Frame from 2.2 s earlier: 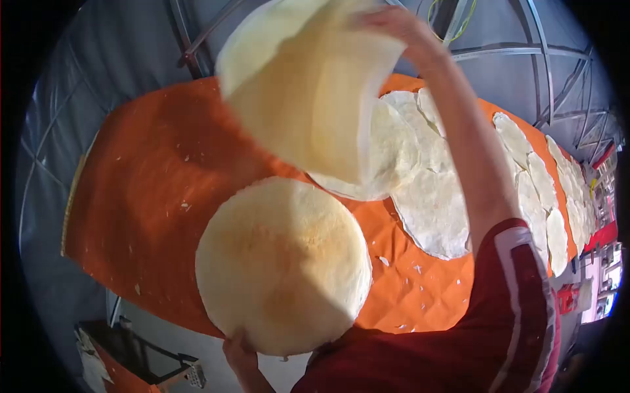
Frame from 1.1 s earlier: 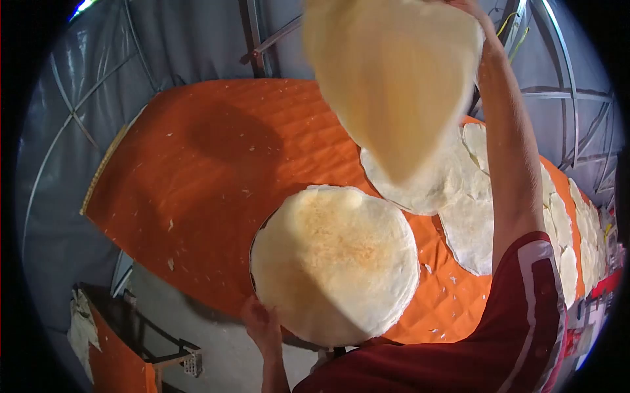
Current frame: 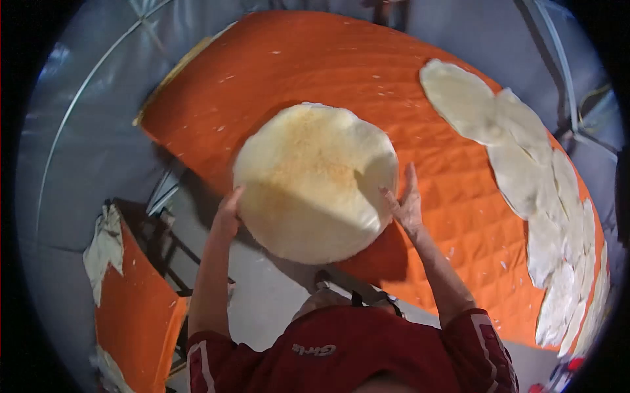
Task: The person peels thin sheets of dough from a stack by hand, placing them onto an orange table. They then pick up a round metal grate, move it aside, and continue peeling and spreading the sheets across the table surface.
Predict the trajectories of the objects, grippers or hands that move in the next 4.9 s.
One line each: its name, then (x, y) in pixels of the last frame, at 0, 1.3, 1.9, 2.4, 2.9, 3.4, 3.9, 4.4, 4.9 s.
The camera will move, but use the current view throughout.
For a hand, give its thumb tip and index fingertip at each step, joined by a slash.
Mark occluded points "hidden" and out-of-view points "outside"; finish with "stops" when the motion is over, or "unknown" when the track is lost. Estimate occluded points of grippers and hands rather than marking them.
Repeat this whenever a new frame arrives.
round slatted metal grate: (315, 185) (292, 171) hidden hidden hidden hidden (280, 168) (283, 169) (290, 161)
thin round dough sheet: (315, 183) (315, 133) (446, 167) stops
thin round dough sheet: hidden (272, 159) (272, 159) (267, 164) (515, 253) (503, 259) stops
thin round dough sheet: hidden hidden hidden hidden (299, 174) (299, 173) (312, 134) (387, 20) (433, 117)
thin round dough sheet: hidden hidden hidden hidden hidden hidden (263, 182) (263, 182) (273, 150)
left hand: (240, 185)/(252, 186) (230, 200)/(218, 189) (233, 186)/(226, 174) (229, 189)/(220, 178) (218, 190)/(223, 188) (237, 189)/(233, 172) (233, 193)/(224, 176) (234, 193)/(225, 178) (259, 164)/(245, 146)
right hand: (390, 190)/(415, 165) (341, 107)/(338, 106) (292, 166)/(313, 144) (269, 168)/(271, 163) (537, 297)/(535, 298) (228, 174)/(244, 171) (331, 100)/(331, 94) outside (436, 33)/(437, 34)

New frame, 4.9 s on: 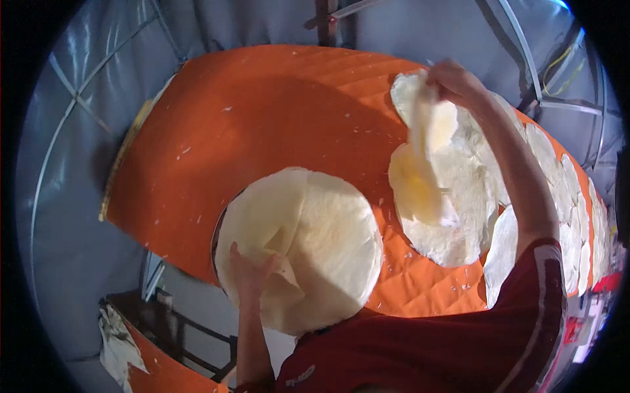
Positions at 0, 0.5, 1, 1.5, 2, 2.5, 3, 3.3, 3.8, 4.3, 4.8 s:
round slatted metal grate: (293, 251) (293, 251) (294, 252) (181, 227) (156, 230) (175, 226) (165, 227) (151, 233) (162, 229) (168, 228) (173, 226)
thin round dough sheet: (425, 157) (360, 109) (343, 125) stops
thin round dough sheet: (271, 241) (299, 247) (299, 251) (188, 227) (179, 227) (189, 225) (325, 234) (342, 255) stops
thin round dough sheet: hidden hidden hidden hidden hidden hidden (161, 230) (161, 230) (169, 230) (172, 193) (449, 279)
left hand: (262, 261)/(239, 245) (351, 318)/(358, 301) (264, 315)/(263, 314) (145, 260)/(152, 260) (142, 261)/(139, 250) (152, 262)/(146, 257) (122, 257)/(128, 239) (117, 240)/(120, 232) (130, 258)/(125, 240) (142, 254)/(144, 245) (132, 249)/(137, 237)
right hand: (430, 73)/(430, 73) (428, 123)/(428, 115) (358, 215)/(368, 188) (267, 244)/(274, 230) (147, 271)/(149, 235) (163, 251)/(164, 246) (354, 284)/(356, 284) (171, 243)/(185, 219) (134, 257)/(140, 251) (181, 194)/(186, 192) (444, 321)/(449, 323)

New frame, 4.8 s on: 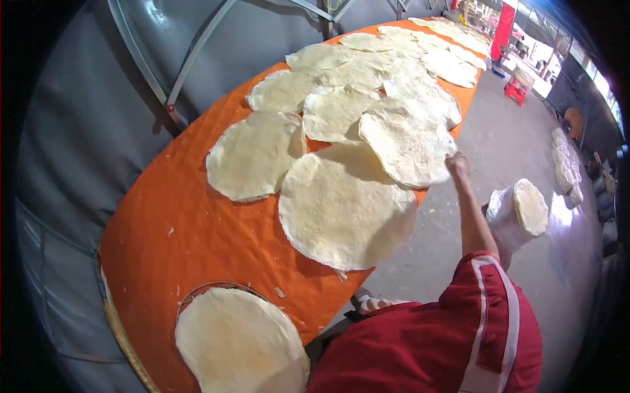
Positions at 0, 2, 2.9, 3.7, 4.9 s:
round slatted metal grate: (241, 342) hidden (227, 366) (236, 350) hidden
thin round dough sheet: (242, 344) (241, 339) (241, 355) (262, 231) (265, 219)
thin round dough sheet: hidden hidden hidden (244, 357) (190, 324)
left hand: outside/(231, 388) (237, 383)/(221, 372) outside outside outside
right hand: (436, 156)/(439, 154) (229, 354)/(204, 323) outside/(236, 391) (260, 170)/(258, 168) (184, 295)/(177, 295)

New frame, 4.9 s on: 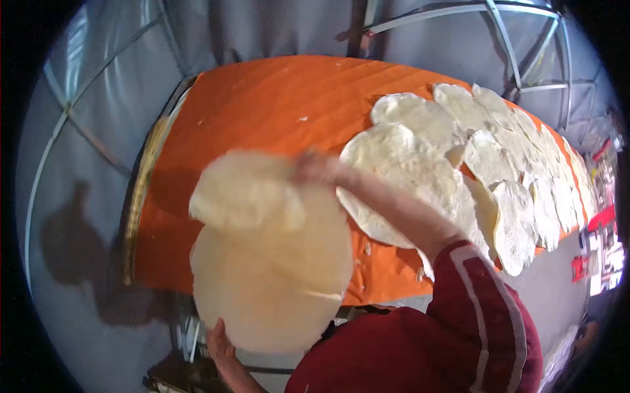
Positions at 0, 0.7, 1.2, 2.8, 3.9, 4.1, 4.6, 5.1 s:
round slatted metal grate: hidden (276, 248) (256, 270) (249, 291) (560, 248) (578, 237) (586, 241) (585, 249)
thin round dough sheet: (266, 206) (399, 89) (399, 89) hidden hidden hidden hidden hidden
thin round dough sheet: (271, 285) (262, 261) (246, 280) (280, 199) hidden hidden hidden hidden
left hand: (221, 322)/(217, 311) (218, 304)/(210, 284) (222, 317)/(212, 305) (199, 327)/(206, 329) unknown
right hand: (302, 179)/(293, 172) (280, 239)/(276, 195) (232, 316)/(224, 290) (377, 181)/(372, 174) unknown

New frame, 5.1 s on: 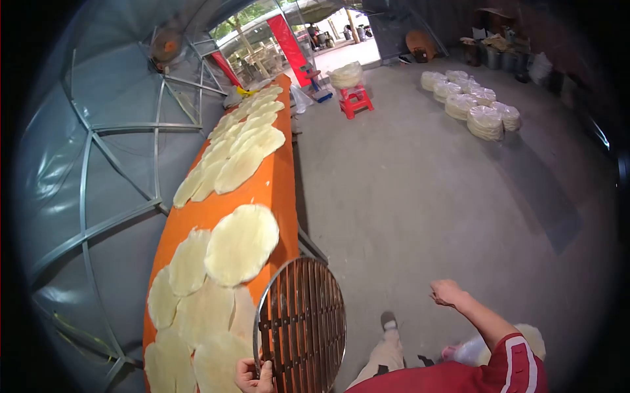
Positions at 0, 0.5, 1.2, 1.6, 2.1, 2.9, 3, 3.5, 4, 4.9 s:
round slatted metal grate: (300, 329) (308, 195) (309, 130) (306, 100) (312, 87) (343, 72) stops
left hand: (268, 361)/(262, 359) (297, 184)/(292, 183) (298, 125)/(296, 124) (298, 93)/(296, 92) (298, 75)/(296, 75) (280, 83)/(279, 84) (279, 80)/(278, 81) (274, 87)/(274, 90) (271, 91)/(271, 93) (268, 86)/(266, 90)
right hand: (434, 298)/(437, 292) (488, 272)/(493, 272) (360, 111)/(361, 111) (385, 123)/(390, 124) (327, 72)/(325, 75) (336, 71)/(338, 71) (327, 71)/(329, 70) (277, 87)/(272, 87) (270, 88)/(269, 88) (268, 86)/(267, 88)

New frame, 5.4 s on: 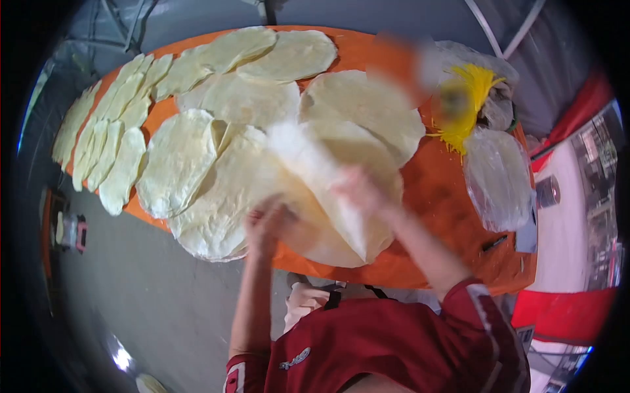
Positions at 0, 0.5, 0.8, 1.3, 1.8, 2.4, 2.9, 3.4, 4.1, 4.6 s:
thin round dough sheet: (335, 187) (413, 209) (454, 198) (454, 198) (454, 198) (454, 198) (454, 198) (454, 198) (454, 198) hidden
thin round dough sheet: (305, 221) (236, 220) (226, 221) (359, 178) (363, 200) stops
thin round dough sheet: (362, 110) (362, 110) (362, 110) (362, 110) (362, 107) (253, 37) (234, 141) (227, 138) (254, 120) (275, 73)
thin round dough sheet: hidden hidden hidden hidden hidden hidden hidden hidden (223, 164) (215, 139)
left hand: (280, 206)/(281, 197) (167, 230)/(170, 219) (157, 216)/(160, 196) (311, 238)/(319, 196) (306, 230)/(307, 204) (200, 157)/(225, 157) (193, 152)/(209, 145) (190, 163)/(202, 145) (189, 182)/(191, 179) (193, 150)/(188, 140)
right hand: (337, 192)/(340, 186) (461, 201)/(471, 195) (179, 279)/(177, 232) (436, 192)/(434, 183) (412, 122)/(417, 128) outside (205, 187)/(215, 131) (206, 174)/(214, 142) (285, 90)/(286, 93) (232, 67)/(231, 66)

